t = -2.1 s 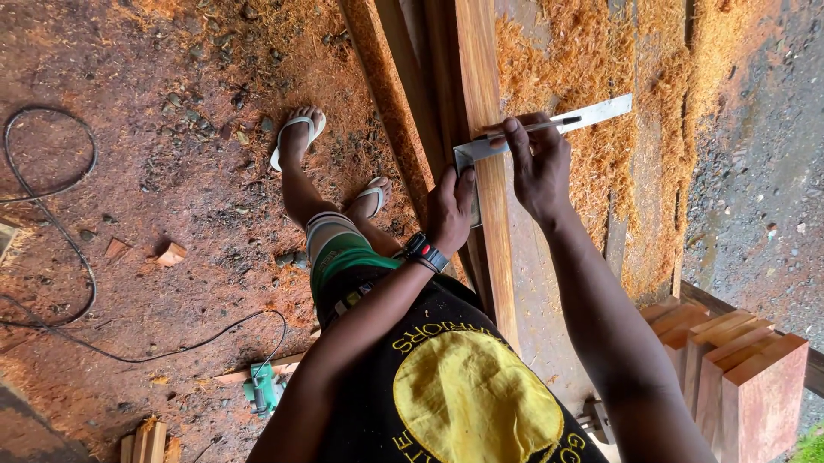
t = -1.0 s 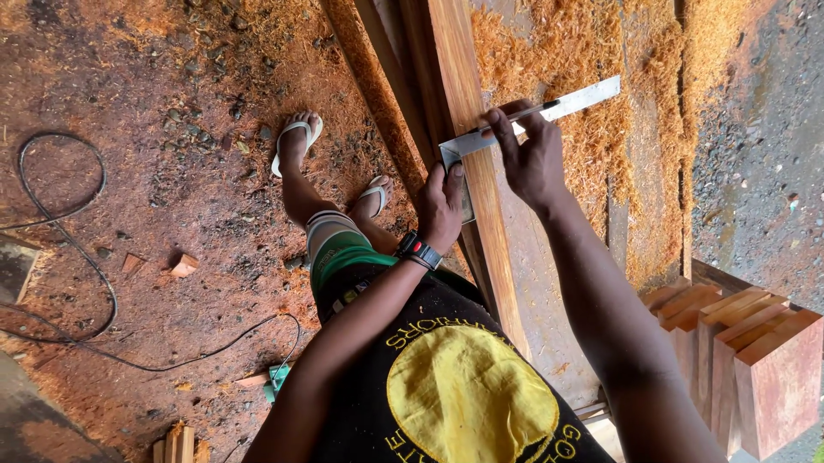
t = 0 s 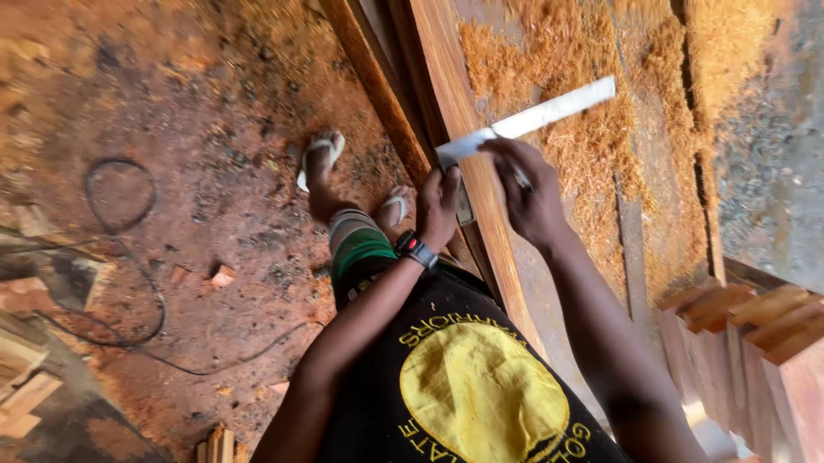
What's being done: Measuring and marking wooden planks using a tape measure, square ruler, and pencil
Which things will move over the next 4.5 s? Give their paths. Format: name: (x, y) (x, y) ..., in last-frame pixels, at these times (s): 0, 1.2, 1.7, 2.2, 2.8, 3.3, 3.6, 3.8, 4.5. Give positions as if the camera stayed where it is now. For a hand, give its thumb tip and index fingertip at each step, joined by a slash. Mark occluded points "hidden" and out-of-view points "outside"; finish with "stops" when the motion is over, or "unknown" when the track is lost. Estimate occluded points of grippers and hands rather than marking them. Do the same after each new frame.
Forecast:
metal try square: (505, 129) (565, 47) stops
silver marking pen: (515, 167) (483, 311) (439, 332) (450, 335) (471, 328) (512, 300) (489, 174) (484, 156) (497, 152)
curved reddish-grained wooden plank: (472, 167) (472, 167) (460, 119) (496, 164) (505, 152) outside outside outside outside
curved pale wooden plank: (415, 90) (415, 90) (415, 90) (415, 90) (415, 90) (415, 90) (469, 149) (461, 145) (470, 152)
left hand: (452, 172)/(461, 185) (535, 10)/(541, 2) (434, 126)/(469, 111) (464, 149)/(472, 124) (410, 128)/(435, 86) outside outside outside outside
right hand: (493, 157)/(479, 147) (485, 288)/(493, 286) (449, 311)/(451, 311) (464, 316)/(462, 316) (491, 310)/(482, 305) (517, 272)/(523, 282) (438, 160)/(476, 157) (424, 158)/(465, 147) (470, 160)/(470, 153)

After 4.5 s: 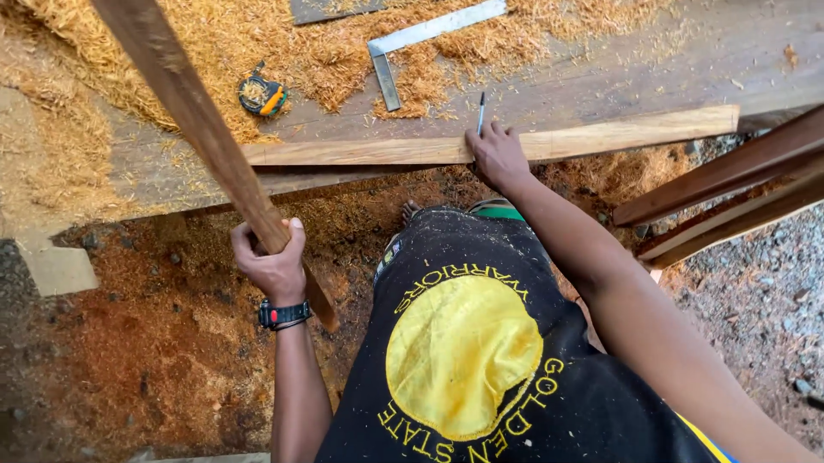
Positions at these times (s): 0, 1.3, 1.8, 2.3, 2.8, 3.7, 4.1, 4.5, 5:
silver marking pen: (480, 118) (690, 216) (702, 296) (677, 316) (669, 302) (748, 297) outside outside outside
curved reddish-grained wooden plank: (225, 161) (302, 199) (421, 159) (477, 127) (584, 107) stops
curved pale wooden plank: (470, 149) (667, 144) (734, 204) (744, 215) (696, 192) outside outside outside outside
left hand: (292, 222)/(262, 223) (313, 177)/(313, 181) (411, 139)/(407, 149) (472, 104)/(462, 130) (606, 170)/(592, 165) outside outside outside/(818, 143) (672, 182)/(638, 176)
right hand: (478, 144)/(472, 141) (627, 225)/(659, 214) (644, 290)/(678, 280) (632, 311)/(658, 303) (626, 301)/(657, 286) (705, 276)/(751, 266) outside outside outside

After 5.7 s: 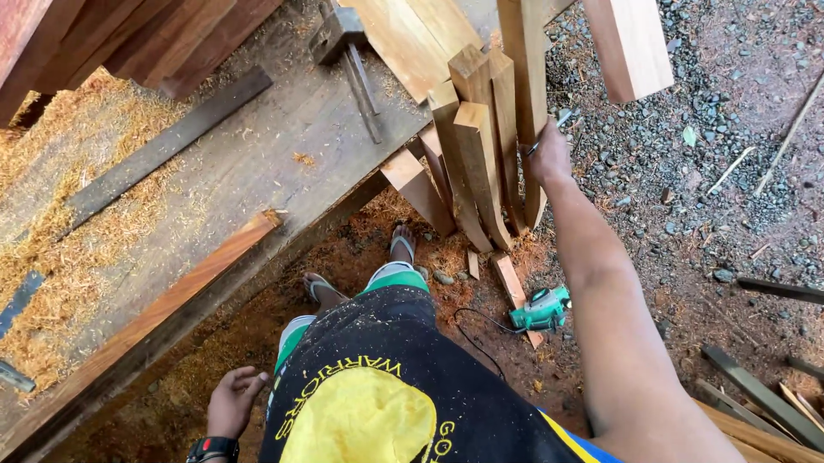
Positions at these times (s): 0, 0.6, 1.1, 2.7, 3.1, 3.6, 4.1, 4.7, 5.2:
silver marking pen: (548, 134) (572, 111) (521, 135) outside (199, 340) (171, 355) (157, 346) (165, 336) (162, 332)
curved pale wooden plank: (484, 177) (484, 177) (482, 195) (103, 350) (57, 397) (130, 406) (125, 389) (106, 393) (97, 394)
left hand: (267, 370)/(256, 369) (285, 322)/(280, 307) outside (98, 399)/(127, 370) outside outside/(26, 456) outside/(57, 442) outside/(67, 426) (76, 425)/(23, 403)
right hand: (547, 153)/(545, 127) (534, 118)/(554, 109) (451, 139)/(492, 122) outside (204, 387)/(185, 341) (180, 377)/(150, 364) (167, 362)/(140, 357) (171, 351)/(138, 341) (169, 351)/(132, 333)

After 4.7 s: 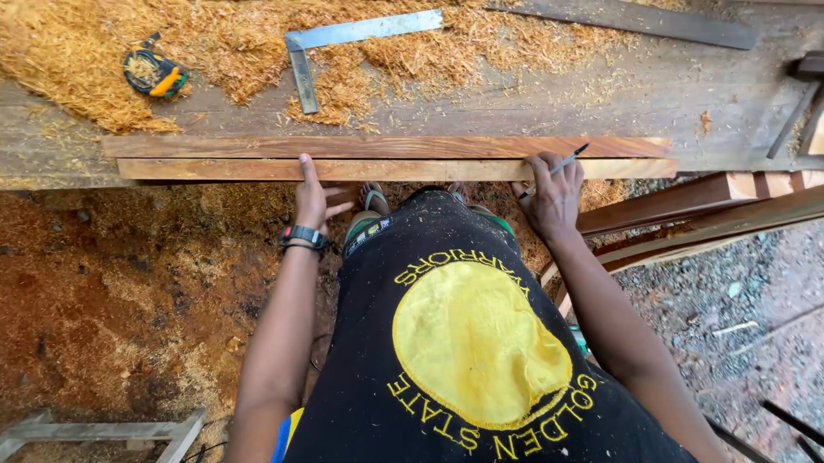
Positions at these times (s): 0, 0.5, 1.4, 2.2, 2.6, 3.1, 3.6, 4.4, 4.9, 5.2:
silver marking pen: (556, 170) (560, 165) (568, 180) (523, 182) (524, 189) (521, 198) (519, 187) (522, 160) (490, 169) (498, 154)
curved reddish-grained wooden plank: (386, 147) (386, 147) (386, 147) (386, 147) (386, 147) (386, 147) (386, 147) (374, 179) (361, 157) (390, 156)
curved pale wooden plank: (397, 170) (408, 166) (414, 160) (409, 160) (409, 160) (409, 160) (409, 160) (376, 201) (367, 185) (392, 181)
left hand: (306, 149)/(322, 170) (358, 179)/(352, 123) (353, 173)/(359, 128) (371, 176)/(365, 103) (370, 175)/(364, 101) (371, 177)/(363, 104) (359, 175)/(365, 130) (354, 199)/(376, 169) (337, 180)/(352, 146) (336, 167)/(344, 134)
right hand: (514, 183)/(528, 156) (517, 182)/(535, 146) (584, 169)/(555, 148) (520, 167)/(513, 155) (515, 172)/(518, 162) (511, 179)/(518, 174) (506, 163)/(511, 158) (497, 152)/(490, 154) (475, 208)/(475, 170) (486, 193)/(482, 156)

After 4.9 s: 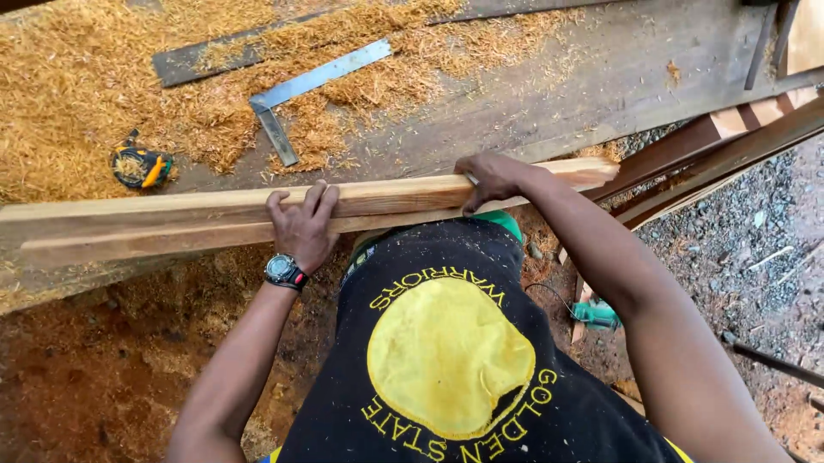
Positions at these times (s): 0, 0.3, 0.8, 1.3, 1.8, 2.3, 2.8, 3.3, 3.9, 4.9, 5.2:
silver marking pen: (471, 177) (474, 162) (467, 151) (458, 136) (471, 139) (477, 206) (470, 201) (455, 143) (458, 156) (520, 156) (525, 150)
curved reddish-grained wooden plank: (348, 197) (373, 189) (364, 173) (353, 180) (356, 174) (413, 161) (424, 163) (387, 167) (378, 167) (396, 193) (394, 193)
curved pale wooden plank: (358, 223) (380, 213) (373, 196) (364, 201) (367, 198) (412, 194) (421, 195) (394, 188) (385, 192) (265, 250) (263, 252)
left hand: (330, 224)/(335, 190) (326, 212)/(326, 181) (335, 204)/(324, 176) (336, 202)/(328, 176) (337, 205)/(328, 173) (361, 237)/(350, 204) (366, 241)/(357, 222) (346, 225)/(332, 181) (344, 208)/(330, 178) (361, 220)/(348, 176) (358, 216)/(347, 193)
right hand: (466, 218)/(457, 181) (471, 202)/(460, 168) (451, 178)/(447, 138) (425, 140)/(424, 160) (439, 143)/(438, 145) (452, 191)/(458, 182) (448, 186)/(450, 183) (460, 158)/(441, 124) (455, 160)/(443, 146) (511, 172)/(510, 149) (523, 158)/(516, 140)

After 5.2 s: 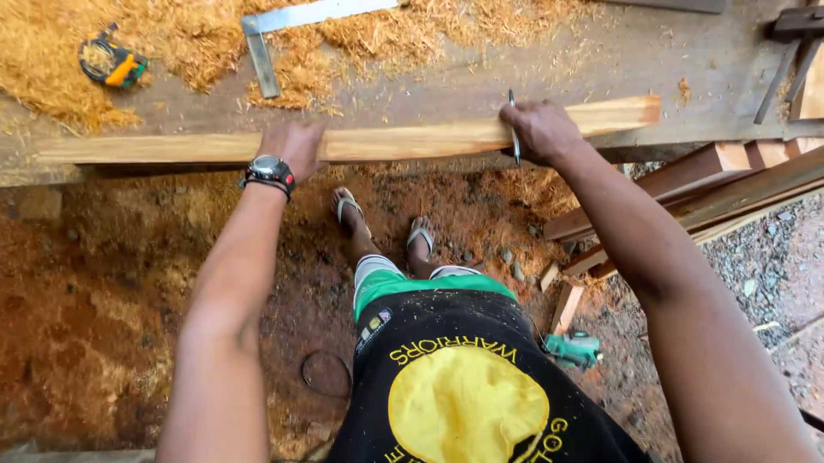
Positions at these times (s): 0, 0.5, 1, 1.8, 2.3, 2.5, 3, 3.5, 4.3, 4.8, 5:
metal try square: (296, 15) (296, 15) (296, 15) (296, 15) (296, 15) (296, 15) (296, 15) (296, 15) (296, 15) (296, 15) outside
silver marking pen: (514, 126) (525, 113) (525, 114) (527, 114) (531, 112) (530, 112) (529, 110) (527, 111) (525, 103) (492, 93) (488, 112)
curved reddish-grained wooden plank: (367, 144) (372, 134) (371, 135) (374, 133) (377, 132) (376, 131) (378, 130) (376, 131) (375, 125) (375, 93) (372, 115)
curved pale wooden plank: (206, 167) (212, 161) (212, 161) (216, 158) (219, 158) (221, 157) (224, 157) (222, 155) (220, 147) (378, 119) (376, 137)
left hand: (325, 162)/(317, 132) (333, 157)/(323, 136) (334, 160)/(323, 134) (337, 157)/(323, 127) (340, 155)/(324, 126) (341, 155)/(324, 126) (339, 154)/(325, 125) (347, 158)/(336, 111) (354, 155)/(337, 122) (350, 124)/(342, 102) (324, 37)/(311, 7)
right hand: (511, 134)/(506, 113) (530, 122)/(514, 101) (526, 128)/(515, 103) (532, 117)/(517, 100) (530, 122)/(523, 103) (528, 125)/(523, 102) (522, 129)/(522, 101) (524, 120)/(517, 101) (511, 134)/(507, 91) (486, 123)/(474, 70) (482, 133)/(476, 93)

